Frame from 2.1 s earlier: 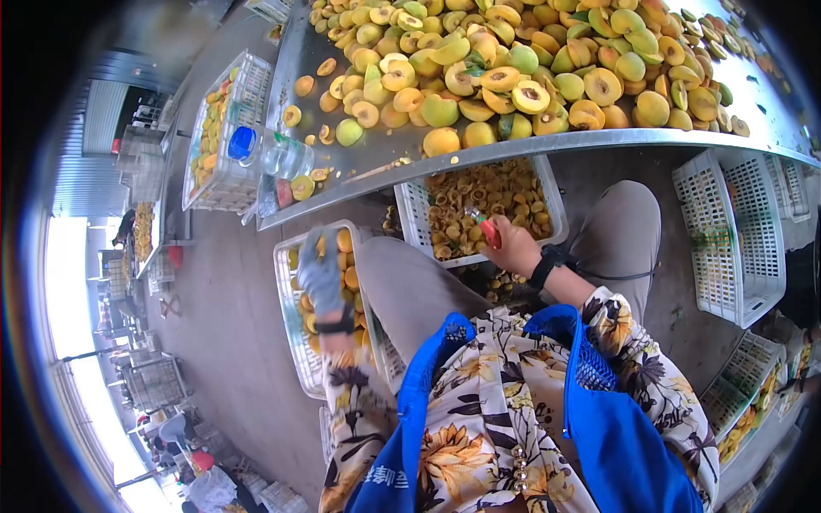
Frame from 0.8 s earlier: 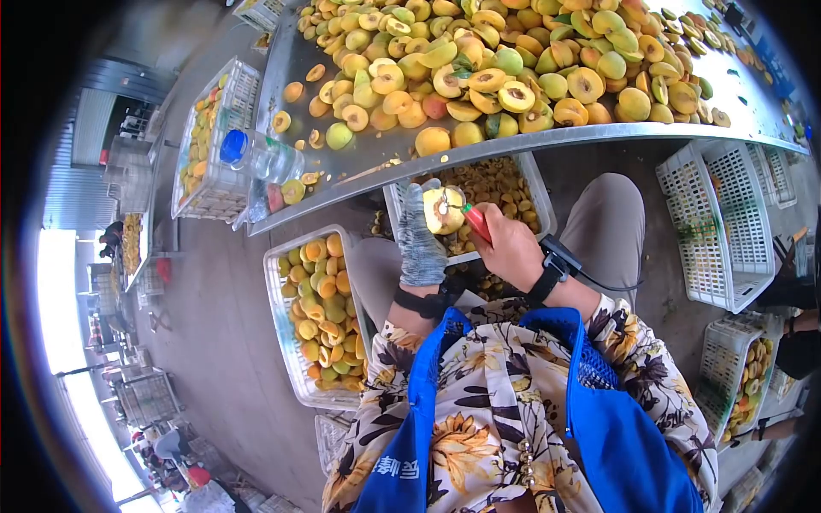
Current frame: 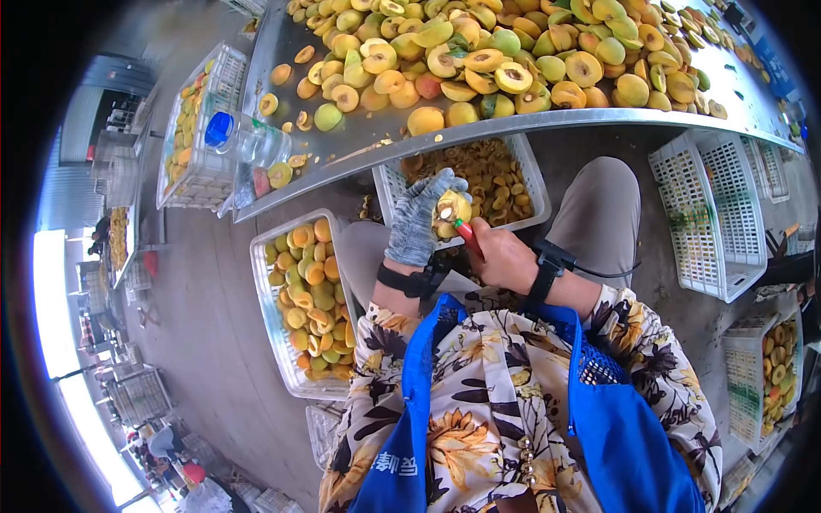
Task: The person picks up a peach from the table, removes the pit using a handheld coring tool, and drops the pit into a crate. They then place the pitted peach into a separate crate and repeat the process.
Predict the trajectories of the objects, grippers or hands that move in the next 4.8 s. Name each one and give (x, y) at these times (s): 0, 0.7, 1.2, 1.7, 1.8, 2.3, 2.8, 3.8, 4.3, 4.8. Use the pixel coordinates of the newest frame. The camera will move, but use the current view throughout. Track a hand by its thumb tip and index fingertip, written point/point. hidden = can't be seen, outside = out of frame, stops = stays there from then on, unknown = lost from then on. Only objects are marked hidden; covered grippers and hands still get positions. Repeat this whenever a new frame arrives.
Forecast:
red-handled coring tool: (467, 235) (461, 239) (460, 240) (455, 238) (454, 234) (481, 190) (473, 215) (475, 199) (468, 219) (476, 214)
yellow-green peach half: (450, 213) (447, 217) (452, 210) (447, 203) (444, 198) (339, 282) hidden hidden hidden hidden
large yellow peach half: (425, 122) (425, 122) (425, 122) (425, 122) (425, 122) (425, 122) (425, 122) (442, 179) (454, 191) (461, 186)
left hand: (440, 178)/(450, 176) (446, 182)/(451, 184) (446, 172)/(452, 179) (436, 167)/(440, 169) (424, 162)/(441, 169) (308, 269)/(325, 266) (371, 164)/(350, 150) (410, 155)/(426, 148) (441, 165)/(445, 157) (445, 166)/(445, 155)
right hand: (475, 250)/(478, 235) (461, 266)/(456, 259) (462, 269)/(453, 260) (456, 273)/(443, 264) (452, 267)/(439, 257) (470, 211)/(485, 198) (466, 231)/(480, 214) (470, 215)/(479, 192) (468, 234)/(476, 220) (473, 232)/(482, 218)

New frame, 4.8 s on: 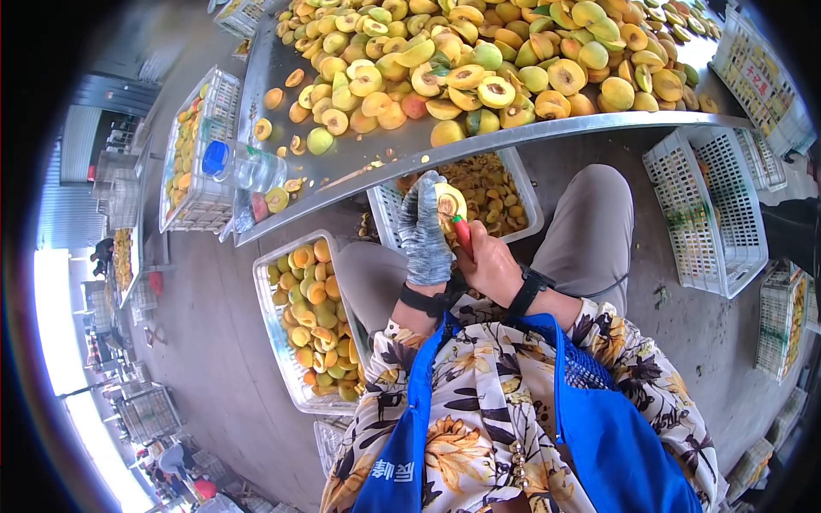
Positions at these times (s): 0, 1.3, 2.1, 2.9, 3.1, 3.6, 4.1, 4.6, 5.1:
red-handled coring tool: (463, 233) (454, 233) (467, 221) (515, 195) (528, 193) (476, 178) (455, 236) (452, 250) (453, 227)
large yellow peach half: (448, 206) (414, 208) hidden hidden hidden hidden hidden hidden hidden
yellow peach half: (443, 109) (443, 109) (443, 109) (443, 109) (443, 109) (442, 190) (426, 216) (434, 224) (431, 207)
left hand: (429, 190)/(430, 178) (387, 188)/(397, 185) (398, 132)/(378, 125) (444, 103)/(433, 102) (436, 113)/(433, 100) (427, 177)/(430, 153) (399, 192)/(414, 182) (424, 194)/(433, 194) (404, 189)/(425, 189)
right hand: (461, 251)/(470, 237) (455, 263)/(445, 255) (463, 238)/(478, 230) (501, 210)/(509, 200) (515, 207)/(521, 192) (450, 203)/(458, 175) (453, 252)/(462, 234) (454, 268)/(455, 253) (461, 248)/(441, 249)

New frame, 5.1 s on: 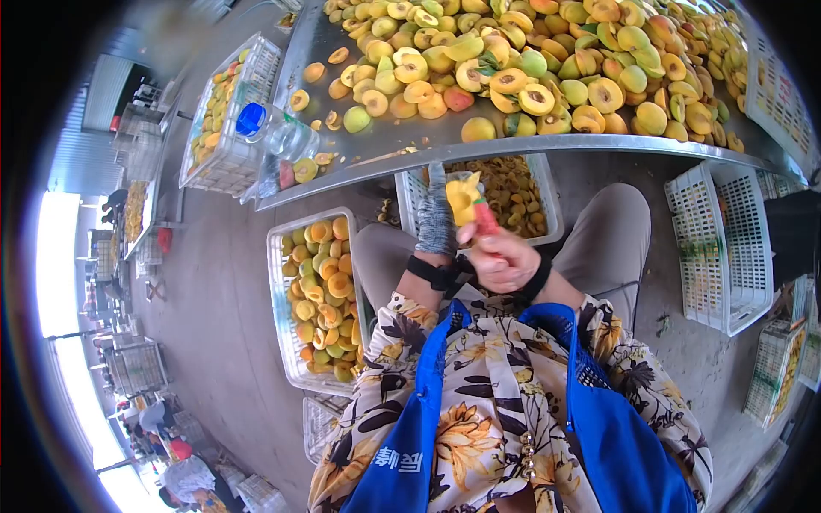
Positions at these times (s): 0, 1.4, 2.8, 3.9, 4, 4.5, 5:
red-handled coring tool: (485, 217) (486, 208) (472, 237) (515, 219) (512, 209) (483, 219) (482, 244)
yellow peach half: (478, 131) (447, 181) (457, 205) hidden hidden hidden hidden
orange-yellow peach half: (418, 92) (418, 92) (418, 92) (420, 93) (416, 109) (466, 192) (471, 215)
left hand: (438, 176)/(458, 180) (429, 159)/(449, 151) (433, 170)/(449, 176) (420, 101)/(414, 78) (421, 110)/(415, 90) (442, 169)/(454, 165) (462, 185)/(476, 189)
right hand: (489, 238)/(470, 236) (484, 226)/(492, 207) (470, 268)/(460, 261) (510, 233)/(521, 222) (504, 224)/(514, 210) (477, 237)/(491, 224) (484, 260)/(488, 248)

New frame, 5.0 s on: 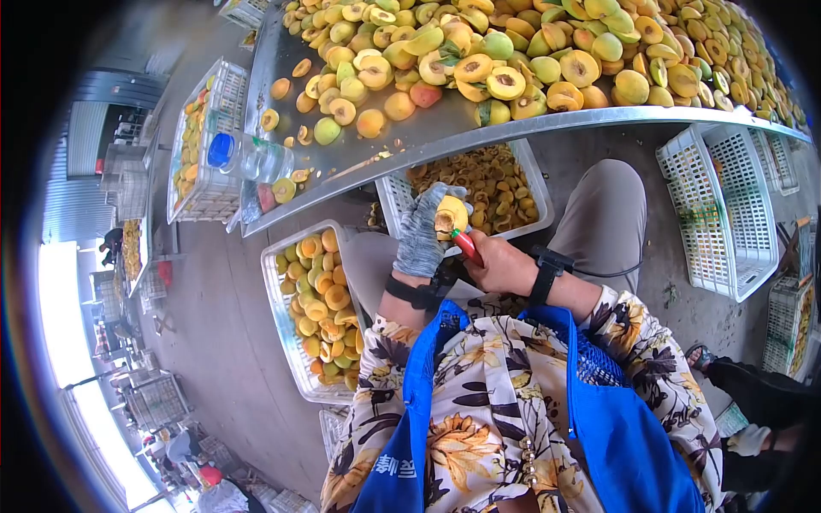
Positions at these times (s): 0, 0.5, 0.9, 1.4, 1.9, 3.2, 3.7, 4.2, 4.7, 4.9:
red-handled coring tool: (466, 245) (457, 256) (452, 250) (452, 244) (453, 235) (504, 176) (486, 201) (479, 182) (452, 224) (457, 229)
orange-yellow peach half: (450, 217) (437, 224) (434, 216) (428, 214) (434, 205) (350, 246) hidden hidden hidden hidden
orange peach half: (371, 123) (371, 123) (371, 123) (371, 123) (371, 123) (371, 123) (371, 123) (360, 141) (420, 203) (426, 207)
left hand: (435, 188)/(452, 188) (421, 188)/(444, 200) (412, 178)/(439, 189) (427, 180)/(450, 189) (408, 174)/(429, 182) (326, 224)/(345, 223) (364, 118)/(341, 105) (344, 144)/(350, 122) (397, 187)/(407, 172) (412, 193)/(414, 175)
right hand: (470, 262)/(473, 248) (456, 288)/(446, 283) (450, 284)/(437, 279) (455, 276)/(442, 272) (451, 265)/(441, 258) (481, 198)/(491, 197) (485, 215)/(494, 206) (471, 198)/(480, 184) (452, 241)/(463, 229) (455, 246)/(471, 235)

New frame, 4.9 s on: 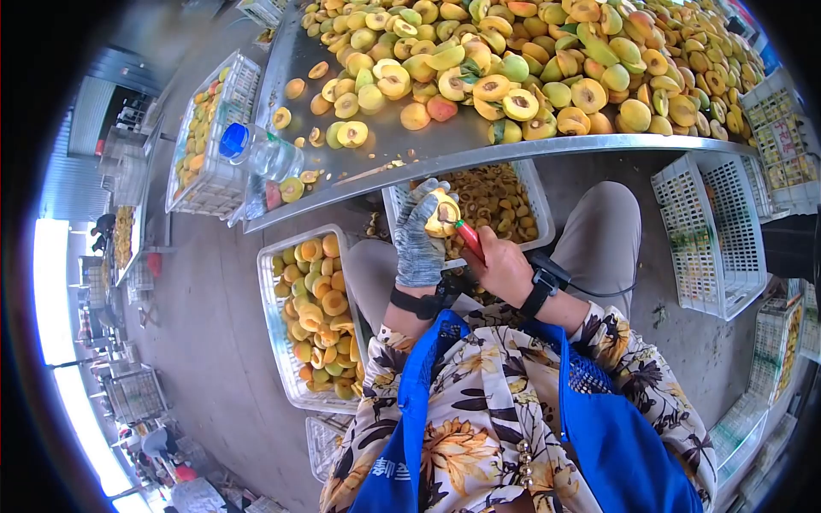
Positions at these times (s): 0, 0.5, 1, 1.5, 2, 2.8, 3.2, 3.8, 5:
red-handled coring tool: (470, 239) (465, 254) (470, 240) (458, 241) (456, 240) (463, 256) (468, 224) (490, 208) (462, 237)
orange peach half: (443, 214) (445, 226) (452, 212) (438, 216) (445, 216) (447, 224) (339, 250) hidden hidden
yellow peach half: (353, 133) (353, 133) (353, 133) (353, 133) (353, 133) (353, 133) (353, 133) (353, 133) (429, 212)
left hand: (431, 200)/(432, 184) (434, 197)/(442, 195) (436, 190)/(443, 186) (430, 192)/(434, 188) (429, 187)/(435, 183) (439, 190)/(455, 198) (316, 235)/(330, 229) (326, 149)/(313, 133) (400, 189)/(412, 180)
right hand: (467, 254)/(482, 245) (475, 269)/(479, 257) (474, 258)/(483, 249) (469, 262)/(473, 248) (470, 261)/(475, 247) (463, 289)/(453, 283) (469, 242)/(473, 235) (487, 225)/(499, 218) (458, 255)/(472, 240)

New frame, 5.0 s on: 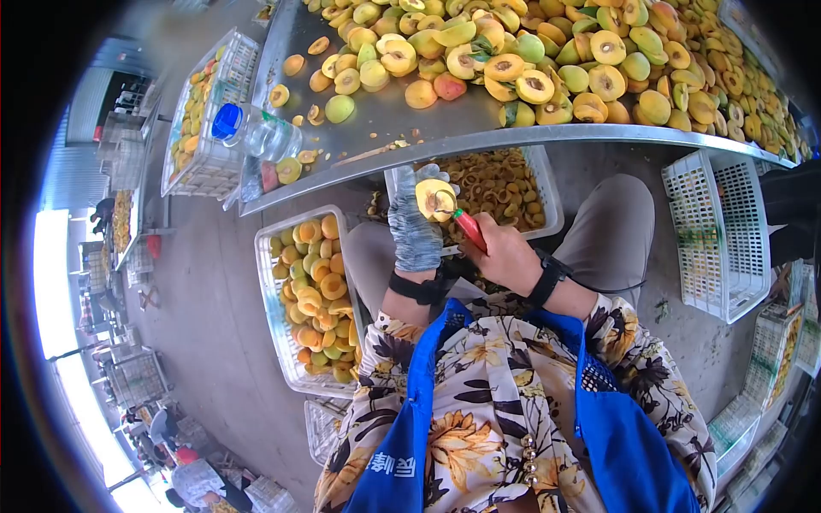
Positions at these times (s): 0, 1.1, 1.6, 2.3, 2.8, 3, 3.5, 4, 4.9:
red-handled coring tool: (470, 227) (469, 217) (413, 234) (419, 230) (461, 199) (486, 187) (495, 205) (460, 181) (480, 232)
yellow peach half: (435, 200) (378, 220) (361, 247) (407, 236) (332, 300) hidden hidden hidden hidden
green-skinned peach half: (340, 109) (340, 109) (340, 109) (340, 109) (340, 109) (340, 109) (380, 148) (434, 203) (458, 203)
left hand: (404, 174)/(417, 164) (350, 200)/(372, 197) (322, 221)/(352, 219) (380, 217)/(409, 227) (307, 287)/(317, 281) (295, 272)/(288, 275) (349, 110)/(338, 97) (418, 159)/(448, 175) (439, 182)/(448, 171)
right hand: (464, 246)/(480, 230) (468, 249)/(455, 243) (410, 251)/(408, 222) (407, 258)/(415, 242) (458, 222)/(467, 214) (480, 205)/(499, 198) (489, 219)/(493, 202) (445, 201)/(449, 171) (479, 250)/(489, 236)

